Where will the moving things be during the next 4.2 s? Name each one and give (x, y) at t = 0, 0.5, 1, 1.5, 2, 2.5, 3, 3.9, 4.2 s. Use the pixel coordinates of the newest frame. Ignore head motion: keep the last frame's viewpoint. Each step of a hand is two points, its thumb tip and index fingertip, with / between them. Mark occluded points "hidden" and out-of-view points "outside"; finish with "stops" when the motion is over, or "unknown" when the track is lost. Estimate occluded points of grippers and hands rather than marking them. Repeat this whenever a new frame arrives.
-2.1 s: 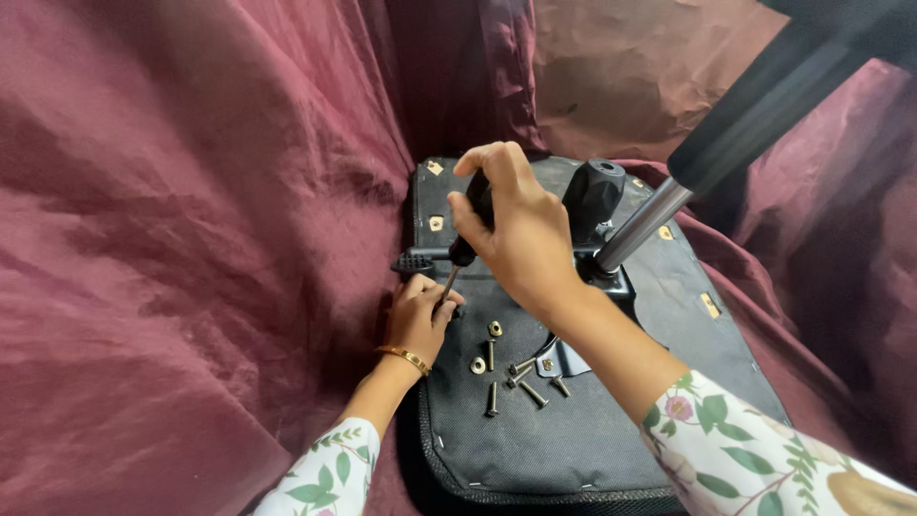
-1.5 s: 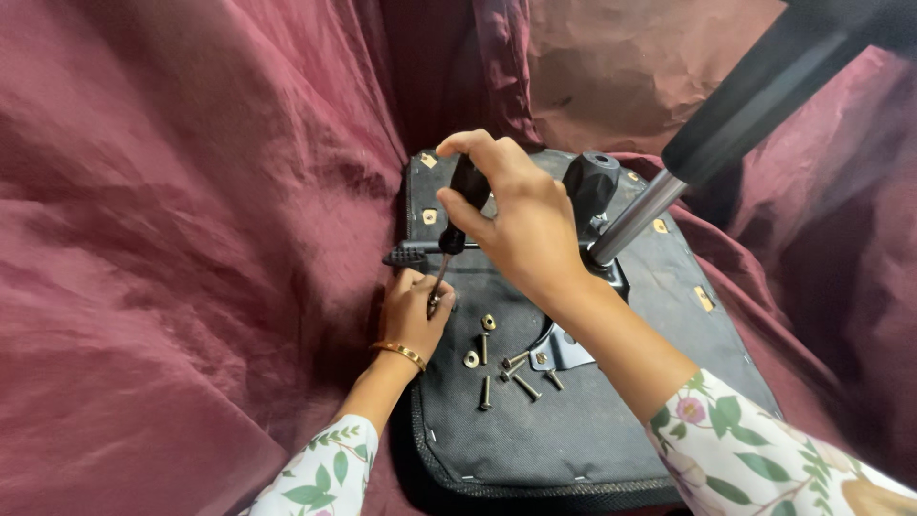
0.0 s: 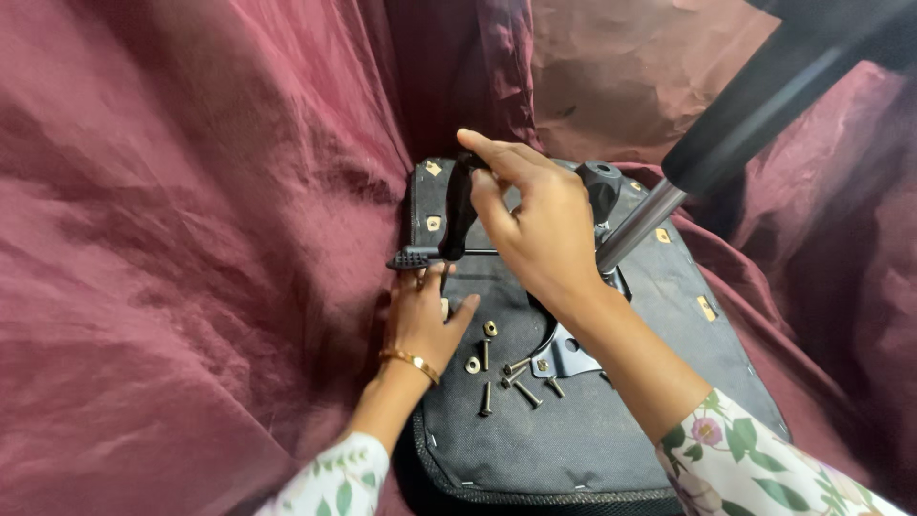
black-handled screwdriver: (457, 226) (460, 231) (461, 238) (461, 236) (466, 243) (462, 238) (466, 230) (464, 238) (466, 230)
left hand: (475, 297)/(448, 270) (471, 251)/(442, 232) (484, 238)/(450, 187) (486, 237)/(463, 184) (486, 242)/(466, 183) (483, 235)/(464, 178) (482, 235)/(466, 188) (486, 245)/(463, 192) (481, 235)/(463, 178)
right hand: (476, 175)/(463, 134) (449, 192)/(495, 173) (454, 203)/(468, 157) (473, 214)/(486, 159) (474, 203)/(470, 163) (484, 215)/(465, 166) (486, 214)/(470, 164) (464, 213)/(480, 168) (474, 207)/(468, 165)

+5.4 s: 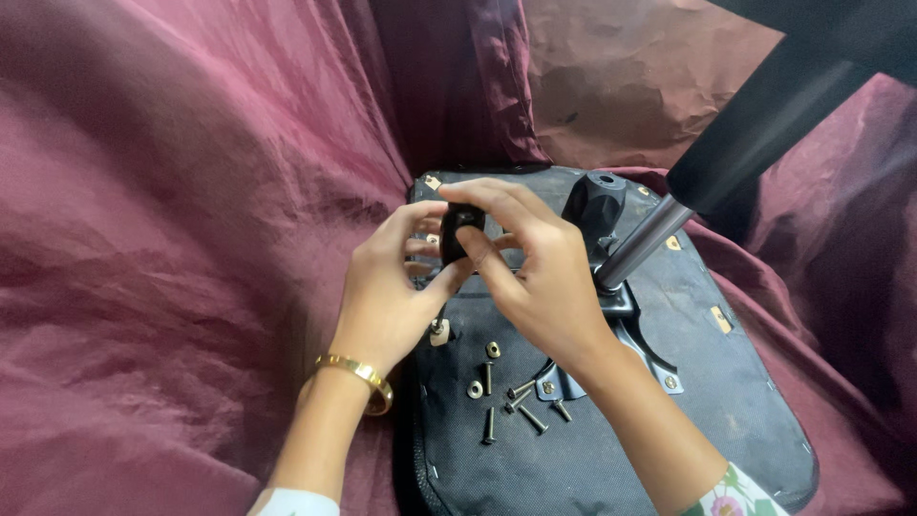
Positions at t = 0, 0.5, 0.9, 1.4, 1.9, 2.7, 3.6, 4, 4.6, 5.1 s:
left hand: (469, 265)/(446, 210) (476, 264)/(452, 193) (479, 258)/(457, 211) (481, 262)/(455, 216) (483, 261)/(456, 206) (478, 262)/(457, 213) (476, 254)/(457, 207) (485, 260)/(462, 209) (478, 246)/(457, 198) (479, 249)/(461, 201)
right hand: (461, 234)/(445, 189) (468, 230)/(466, 184) (449, 239)/(469, 194) (456, 240)/(479, 202) (448, 239)/(482, 203) (456, 248)/(456, 193) (486, 232)/(461, 180) (458, 239)/(482, 204) (472, 225)/(459, 177) (462, 228)/(466, 181)

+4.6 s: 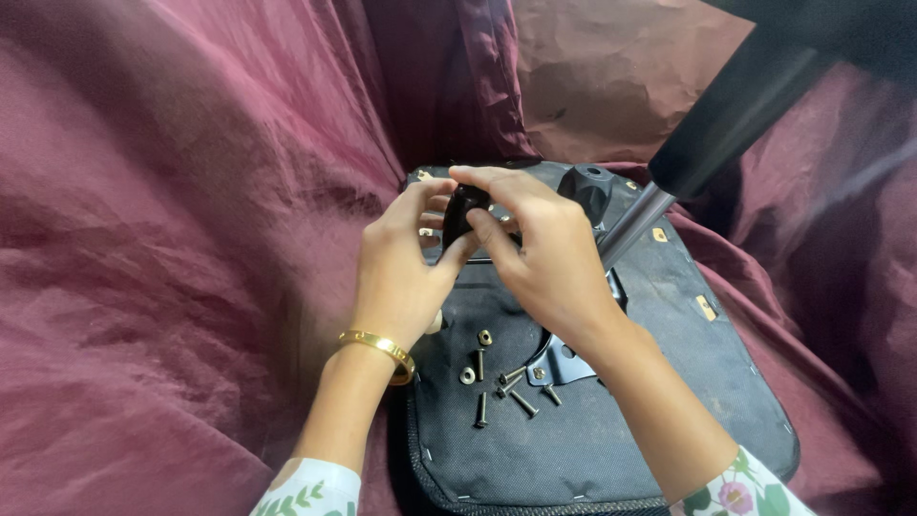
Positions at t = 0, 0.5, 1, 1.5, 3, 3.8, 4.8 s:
right hand: (470, 213)/(457, 166) (460, 215)/(463, 170) (456, 206)/(460, 167) (467, 209)/(454, 168) (466, 220)/(452, 182) (453, 212)/(462, 189) (449, 224)/(460, 182)

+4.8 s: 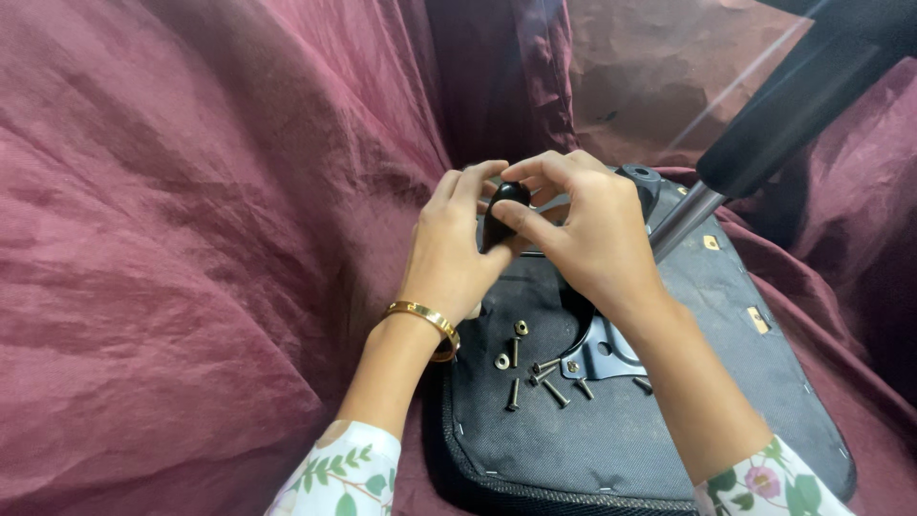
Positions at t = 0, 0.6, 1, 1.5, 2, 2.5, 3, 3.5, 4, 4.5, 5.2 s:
left hand: (524, 237)/(503, 166) (524, 225)/(491, 128) (510, 217)/(479, 134) (508, 233)/(487, 151) (521, 238)/(513, 179) (533, 238)/(525, 200) (531, 233)/(527, 193) (515, 219)/(505, 186) (524, 233)/(514, 192) (532, 232)/(521, 191) (530, 231)/(517, 198)
right hand: (498, 209)/(511, 169) (503, 188)/(518, 153) (505, 208)/(493, 164) (501, 207)/(509, 146) (493, 211)/(527, 179) (501, 214)/(553, 190) (509, 191)/(519, 167) (504, 198)/(503, 155) (527, 197)/(517, 160) (504, 202)/(534, 180) (513, 208)/(511, 154)

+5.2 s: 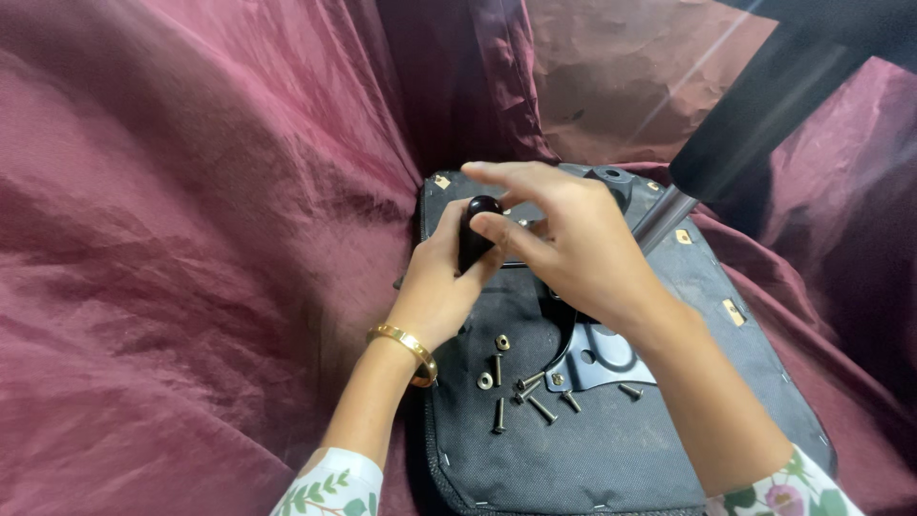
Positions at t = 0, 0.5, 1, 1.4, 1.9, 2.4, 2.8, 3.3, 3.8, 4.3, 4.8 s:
black-handled screwdriver: (471, 251) (475, 254) (477, 255) (483, 251) (477, 249) (476, 248) (479, 250) (469, 248) (457, 249) (456, 238) (443, 249)
left hand: (501, 244)/(485, 210) (509, 251)/(493, 204) (509, 255)/(493, 208) (510, 254)/(490, 219) (509, 254)/(483, 208) (496, 259)/(477, 222) (496, 258)/(479, 214) (486, 263)/(470, 215) (467, 258)/(461, 222) (487, 214)/(474, 227) (481, 251)/(464, 260)
right hand: (476, 228)/(470, 171) (460, 221)/(480, 168) (473, 226)/(513, 204) (483, 220)/(527, 205) (491, 220)/(485, 181) (479, 221)/(468, 185) (476, 216)/(498, 187) (461, 210)/(489, 176) (458, 230)/(468, 178) (448, 223)/(472, 187) (424, 237)/(454, 205)

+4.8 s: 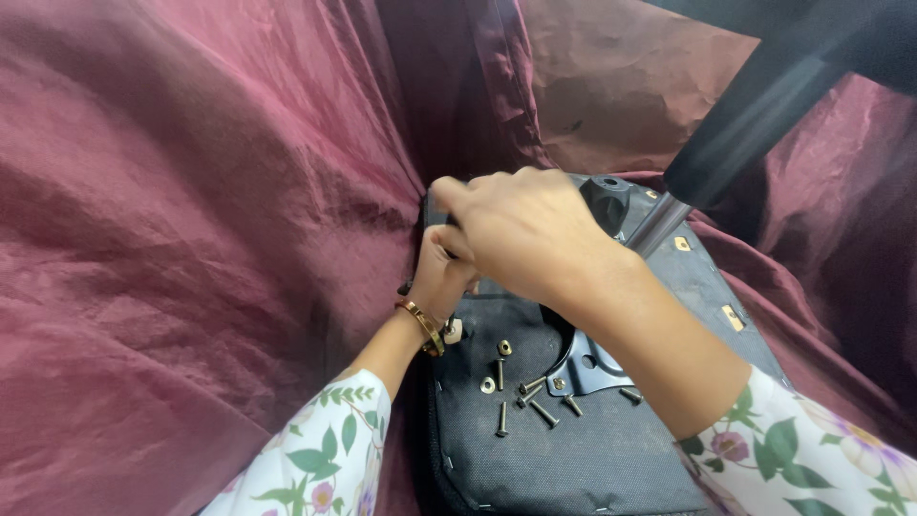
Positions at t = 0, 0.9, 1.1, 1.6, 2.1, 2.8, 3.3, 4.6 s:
black-handled screwdriver: (451, 251) hidden hidden hidden (461, 229) (473, 220) (474, 226) (462, 228)
left hand: (488, 253)/(471, 262) (509, 226)/(492, 264) (510, 228)/(480, 267) (503, 233)/(484, 264) (507, 244)/(475, 225) (505, 224)/(500, 233) (526, 228)/(505, 246) (498, 231)/(490, 246)
right hand: (433, 238)/(461, 207) (445, 230)/(499, 207) (468, 227)/(497, 206) (431, 235)/(483, 215) (456, 248)/(475, 204) (458, 243)/(500, 200) (470, 233)/(512, 216) (452, 248)/(475, 213)

